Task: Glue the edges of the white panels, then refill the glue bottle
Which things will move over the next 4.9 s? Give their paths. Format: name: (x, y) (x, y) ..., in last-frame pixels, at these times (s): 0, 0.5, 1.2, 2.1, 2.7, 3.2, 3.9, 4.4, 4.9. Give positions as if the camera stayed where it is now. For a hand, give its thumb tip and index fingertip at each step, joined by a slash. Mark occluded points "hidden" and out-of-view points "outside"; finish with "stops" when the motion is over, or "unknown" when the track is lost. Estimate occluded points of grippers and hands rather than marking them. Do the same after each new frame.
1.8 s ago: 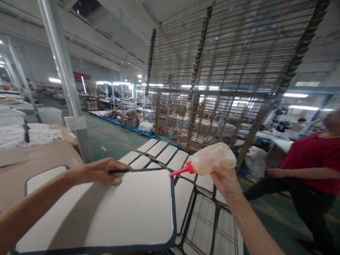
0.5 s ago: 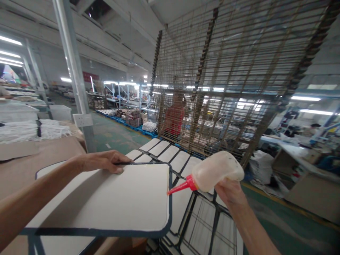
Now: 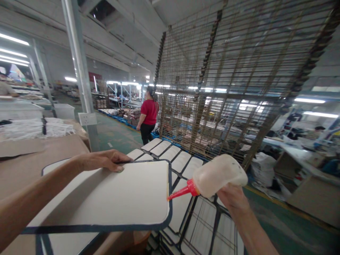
translucent glue bottle with red nozzle: (216, 176) (216, 180) (207, 181) (196, 178) (195, 176) (193, 176) (188, 178) (183, 183) (178, 186)
white panel with navy trim: (110, 196) (105, 195) (98, 197) (96, 199) (103, 195) (107, 194) (114, 193) (120, 191) (122, 187)
left hand: (126, 170)/(139, 171) (120, 170)/(134, 171) (111, 173)/(125, 171) (106, 172)/(120, 170) (111, 174)/(123, 168) (114, 174)/(125, 170) (118, 171)/(128, 166) (124, 166)/(132, 164) (126, 162)/(131, 162)
right hand: (218, 182)/(216, 163) (216, 187)/(217, 164) (207, 187)/(212, 169) (194, 181)/(204, 167) (193, 178)/(206, 170) (191, 177)/(202, 168) (186, 181)/(196, 170) (182, 185)/(192, 174) (176, 188)/(184, 176)

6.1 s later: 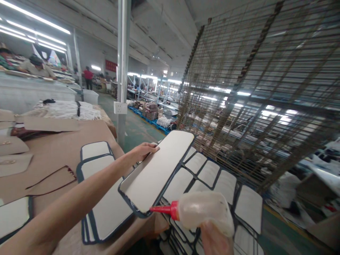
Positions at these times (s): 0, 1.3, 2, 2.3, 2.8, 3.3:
translucent glue bottle with red nozzle: hidden (249, 182) (270, 203) (292, 205) (275, 205) (264, 201)
white panel with navy trim: (158, 169) (186, 190) (206, 197) (208, 199) (211, 204) (217, 210)
left hand: (163, 150)/(160, 150) (190, 172)/(193, 166) (210, 179)/(209, 173) (211, 182)/(209, 176) (216, 186)/(213, 178) (222, 192)/(219, 183)

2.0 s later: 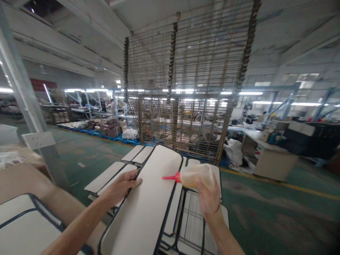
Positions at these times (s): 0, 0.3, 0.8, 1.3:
translucent glue bottle with red nozzle: (195, 176) (207, 171) (200, 176) (193, 177)
white panel with navy trim: (146, 200) (149, 201) (152, 205) (158, 207)
left hand: (145, 182)/(151, 174) (148, 184)/(152, 177) (152, 185)/(156, 178) (158, 188)/(162, 179)
right hand: (196, 180)/(202, 170) (205, 179)/(211, 169) (198, 183)/(205, 171) (194, 179)/(199, 169)

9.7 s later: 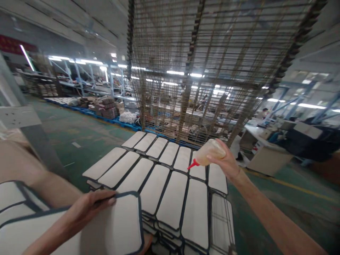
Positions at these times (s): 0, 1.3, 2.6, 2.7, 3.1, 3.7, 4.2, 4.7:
translucent glue bottle with red nozzle: (208, 153) (195, 156) (199, 156) (200, 158) (202, 156) (199, 160) (200, 165) (200, 171)
white panel with navy trim: (77, 232) (107, 245) (102, 241) (97, 242) (83, 246) outside outside outside
left hand: (117, 196)/(117, 192) (147, 206)/(152, 208) (144, 194)/(140, 199) (141, 192)/(135, 198) (135, 183)/(122, 191) (132, 180)/(116, 187) (128, 181)/(114, 188) (126, 180)/(114, 188)
right hand: (210, 156)/(215, 141) (205, 158)/(190, 135) (209, 161)/(196, 137) (209, 162)/(197, 139) (208, 160)/(203, 137) (205, 165)/(199, 143) (206, 171)/(195, 148) (207, 178)/(194, 153)

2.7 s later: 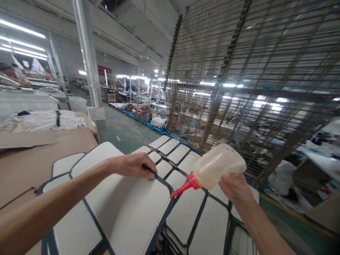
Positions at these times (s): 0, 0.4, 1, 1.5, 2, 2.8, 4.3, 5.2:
translucent glue bottle with red nozzle: (215, 166) (218, 165) (214, 168) (213, 173) (213, 179) (217, 181) (204, 170) (199, 173)
white panel with navy trim: (122, 202) (115, 200) (101, 204) (97, 205) (97, 203) (103, 197) (128, 193) (129, 196)
left hand: (156, 179)/(151, 184) (153, 171)/(143, 175) (152, 168)/(140, 170) (149, 168)/(138, 171) (147, 167)/(138, 171) (142, 159)/(137, 165) (139, 158)/(135, 161) (145, 153)/(141, 155)
right hand: (222, 171)/(215, 147) (222, 169)/(223, 147) (218, 173)/(216, 152) (217, 179)/(211, 156) (218, 186)/(209, 161) (219, 188)/(214, 165) (204, 173)/(213, 159) (201, 174)/(207, 159)

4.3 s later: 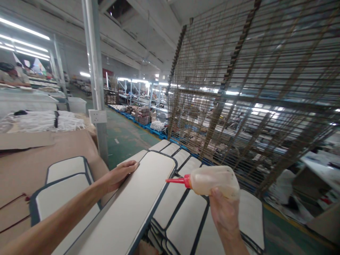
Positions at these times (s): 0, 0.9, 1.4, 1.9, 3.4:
translucent glue bottle with red nozzle: (212, 182) (208, 185) (207, 186) (209, 188) (219, 205)
white panel with navy trim: (130, 205) (131, 208) (137, 206) (141, 198) (148, 184)
left hand: (143, 166)/(137, 169) (149, 160)/(144, 163) (150, 155)/(146, 158) (149, 151)/(149, 153) (150, 148)/(150, 148)
right hand: (213, 185)/(221, 170) (210, 187)/(215, 170) (210, 189)/(213, 170) (212, 193)/(214, 171) (223, 215)/(220, 186)

